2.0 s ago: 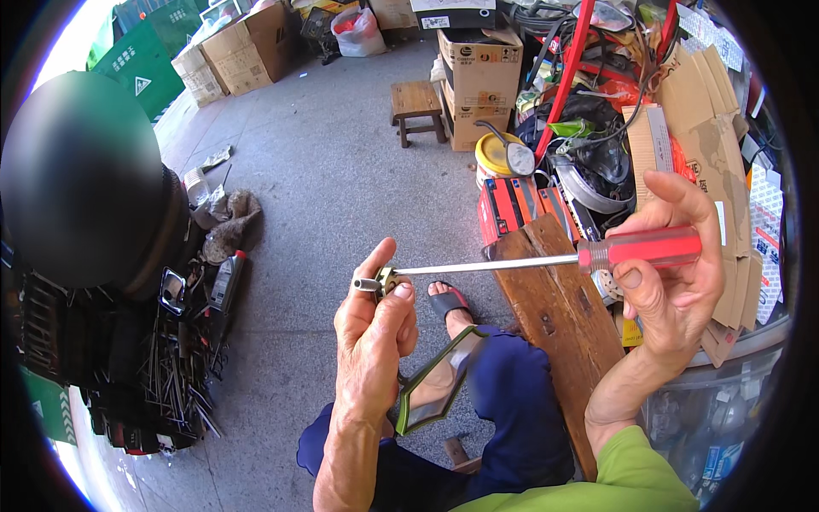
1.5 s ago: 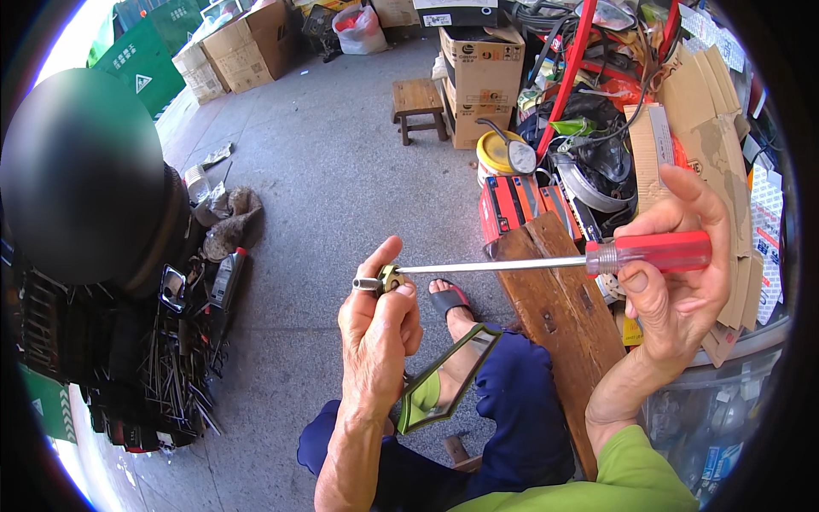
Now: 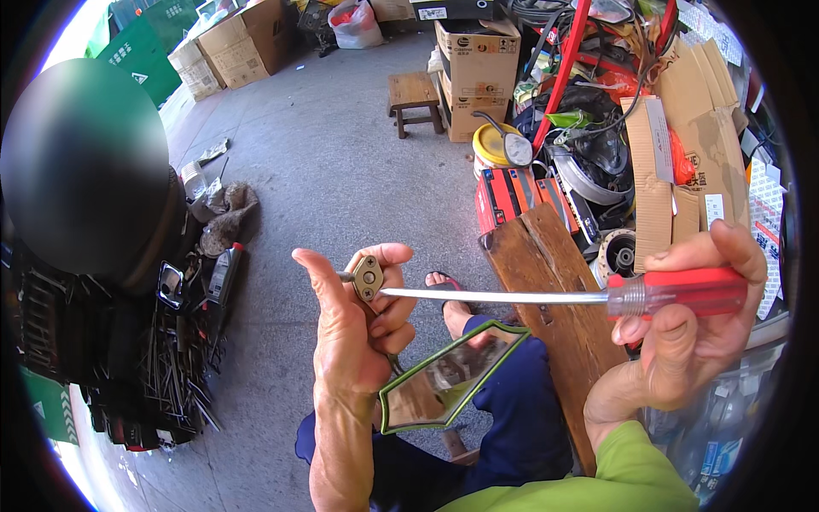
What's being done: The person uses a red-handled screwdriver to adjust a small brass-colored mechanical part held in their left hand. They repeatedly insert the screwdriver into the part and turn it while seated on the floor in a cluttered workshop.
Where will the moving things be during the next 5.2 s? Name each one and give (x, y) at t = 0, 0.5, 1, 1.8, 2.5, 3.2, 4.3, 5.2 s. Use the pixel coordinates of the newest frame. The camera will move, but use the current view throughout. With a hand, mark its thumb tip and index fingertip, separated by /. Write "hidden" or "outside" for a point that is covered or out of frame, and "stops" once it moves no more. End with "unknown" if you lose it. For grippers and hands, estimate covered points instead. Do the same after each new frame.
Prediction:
red-handled screwdriver: (578, 297) (555, 289) (557, 294) (541, 305) (543, 312) (533, 298) (583, 206) (469, 305)
green rear-view mirror with brass-colored mount: (444, 376) (445, 380) (426, 350) (451, 373) (432, 342) (429, 344) (424, 331) (429, 332)
left hand: (296, 247)/(405, 256) (293, 250)/(408, 259) (388, 257)/(398, 265) (285, 262)/(375, 290) (338, 249)/(364, 297) (344, 247)/(357, 294) (325, 252)/(339, 214) (424, 286)/(408, 234)
right hand: (672, 302)/(717, 207) (644, 281)/(680, 194) (630, 309)/(677, 215) (634, 329)/(675, 244) (615, 341)/(665, 238) (584, 337)/(644, 237) (704, 212)/(693, 156) (444, 312)/(444, 256)

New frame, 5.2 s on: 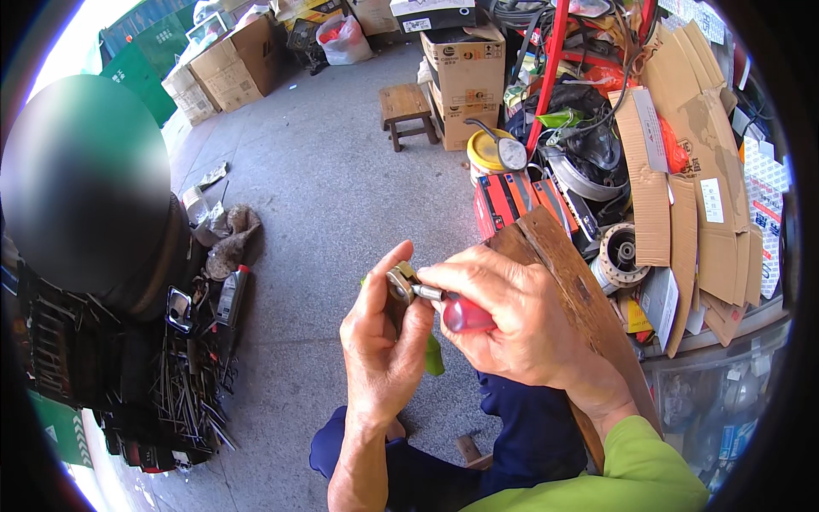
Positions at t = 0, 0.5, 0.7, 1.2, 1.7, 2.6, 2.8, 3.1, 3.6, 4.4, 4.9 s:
red-handled screwdriver: (463, 315) (490, 300) (489, 303) (477, 293) (464, 315) (501, 284) (482, 311) (478, 315) (486, 313) (485, 307) (489, 315)
green rear-view mirror with brass-colored mount: (427, 343) (461, 331) (422, 268) (425, 265) (442, 354) (438, 274) (427, 280) (419, 281) (423, 281) (427, 283) (437, 362)
left hand: (420, 299)/(402, 250) (438, 289)/(431, 268) (432, 283)/(424, 257) (432, 281)/(425, 258) (426, 279)/(421, 261) (454, 286)/(442, 268) (443, 292)/(433, 273) (430, 294)/(420, 274) (439, 294)/(428, 272) (452, 291)/(438, 270) (446, 296)/(440, 272)
right hand: (441, 323)/(435, 270) (466, 290)/(458, 249) (462, 288)/(459, 245) (464, 289)/(458, 237) (459, 312)/(444, 264) (480, 291)/(476, 260) (467, 315)/(474, 294) (463, 322)/(454, 291) (462, 303)/(455, 280) (471, 312)/(461, 274) (455, 317)/(461, 283)

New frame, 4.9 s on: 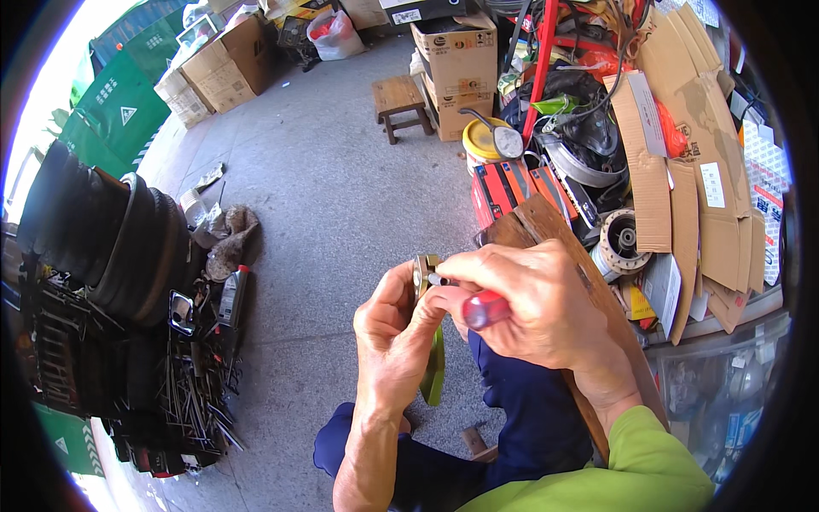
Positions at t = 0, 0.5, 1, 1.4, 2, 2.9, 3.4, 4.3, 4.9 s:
red-handled screwdriver: (485, 308) (614, 245) (567, 279) (554, 280) (546, 231) (530, 245) (561, 256) (532, 281) (541, 292)
green rear-view mirror with brass-colored mount: (434, 358) (420, 321) (461, 341) (465, 343) (431, 319) (430, 334) (445, 341) (441, 340) (438, 345)
left hand: (441, 291)/(435, 266) (371, 273)/(361, 322) (280, 285)/(364, 328) (294, 284)/(374, 322) (393, 286)/(376, 312) (369, 285)/(359, 317) (245, 297)/(347, 318) (262, 284)/(356, 308) (285, 271)/(368, 309)
right hand: (451, 312)/(455, 277) (746, 193)/(679, 179) (725, 239)/(663, 211) (706, 241)/(641, 209) (651, 168)/(654, 108) (624, 237)/(638, 163) (684, 251)/(695, 179) (618, 287)/(650, 219) (585, 336)/(651, 255)

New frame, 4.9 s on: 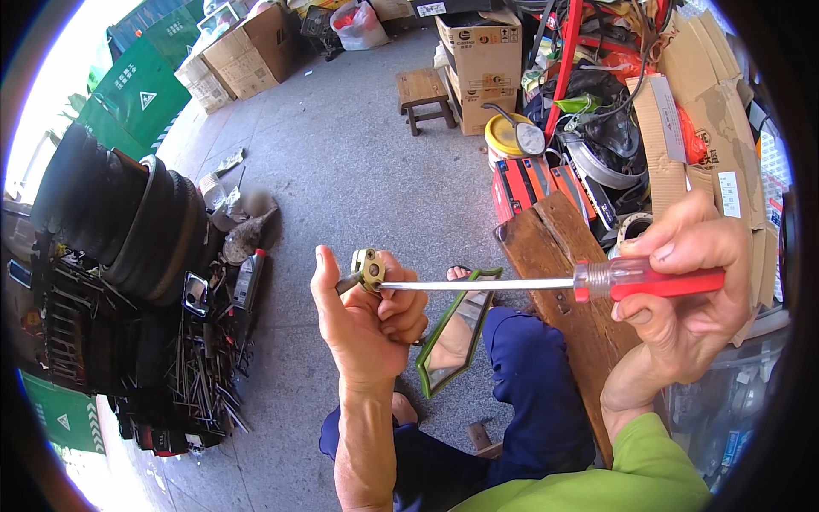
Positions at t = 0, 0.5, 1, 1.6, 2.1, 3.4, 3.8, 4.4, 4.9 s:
red-handled screwdriver: (561, 283) (588, 219) (547, 319) (483, 308) (503, 276) (514, 277) (513, 255) (507, 268) (499, 281)
green rear-view mirror with brass-colored mount: (454, 333) (434, 326) (429, 329) (438, 331) (459, 341) (463, 349) (469, 351) (470, 347) (461, 347)
left hand: (307, 252)/(387, 294) (318, 253)/(391, 246) (371, 250)/(409, 251) (389, 251)/(432, 259) (414, 253)/(446, 277) (423, 249)/(457, 281) (464, 260)/(476, 269) (466, 265)/(473, 266) (453, 262)/(463, 263)
right hand: (601, 329)/(667, 254) (683, 199)/(682, 120) (507, 294)/(511, 278) (475, 305)/(459, 261) (481, 278)/(468, 230) (484, 267)/(479, 234) (483, 241)/(484, 221) (483, 273)/(481, 232) (475, 290)/(472, 245)

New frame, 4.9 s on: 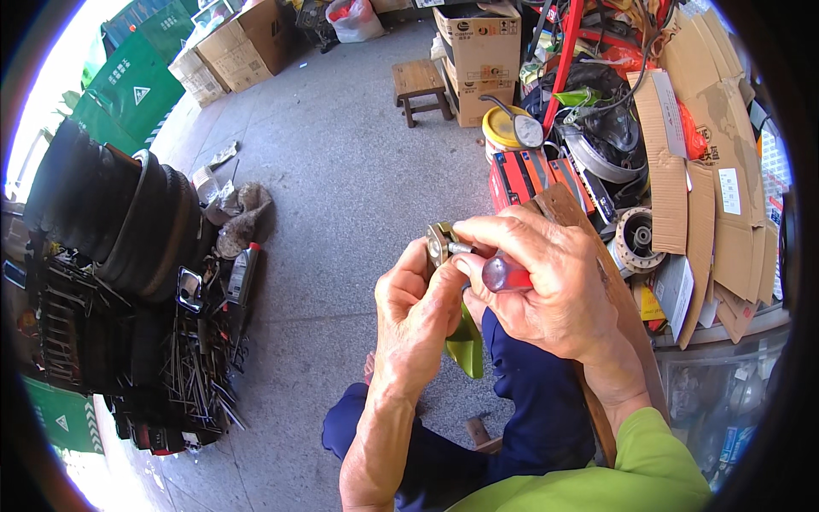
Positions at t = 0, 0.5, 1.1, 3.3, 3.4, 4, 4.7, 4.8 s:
red-handled screwdriver: (504, 274) (530, 242) (522, 268) (617, 192) (615, 196) (611, 208) (594, 184) (596, 188)
green rear-view mirror with brass-colored mount: (465, 343) (477, 349) (457, 243) (475, 331) (476, 333) (480, 337) (456, 315) (454, 316)
left hand: (456, 254)/(465, 255) (490, 267)/(491, 264) (470, 247)/(470, 238) (359, 235)/(406, 203) (360, 236)/(407, 204) (358, 240)/(410, 204) (372, 243)/(393, 214) (370, 245)/(394, 215)
right hand: (479, 283)/(476, 236) (484, 236)/(493, 223) (485, 259)/(490, 222) (767, 199)/(705, 147) (765, 202)/(702, 150) (747, 205)/(691, 159) (671, 193)/(677, 110) (670, 198)/(678, 110)

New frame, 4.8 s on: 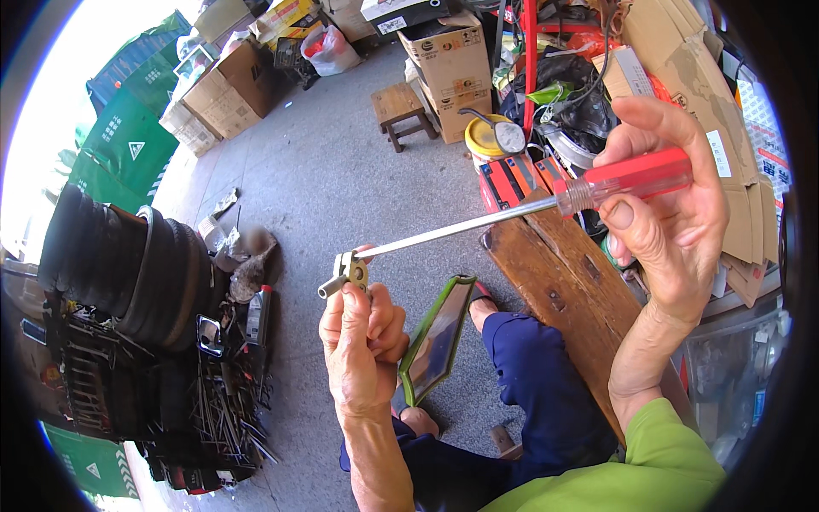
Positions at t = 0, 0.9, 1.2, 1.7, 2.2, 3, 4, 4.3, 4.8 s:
red-handled screwdriver: (537, 205) (578, 150) (532, 226) (506, 240) (510, 235) (509, 233) (524, 260) stops
green rear-view mirror with brass-colored mount: (435, 339) (423, 342) (429, 350) (433, 355) (437, 353) (429, 358) (432, 353) stops
left hand: (348, 287)/(369, 256) (316, 286)/(357, 274) (317, 285)/(359, 274) (318, 286)/(363, 276) (322, 282)/(365, 281) (316, 284)/(361, 283) (328, 281)/(372, 273) (326, 284)/(370, 273) (333, 281)/(378, 274)
right hand: (616, 200)/(620, 98) (672, 160)/(673, 108) (630, 216)/(643, 139) (585, 226)/(606, 152) (583, 216)/(598, 140) (594, 221)/(614, 146) (586, 265)/(631, 176) (574, 289)/(627, 166) (581, 277)/(631, 188)

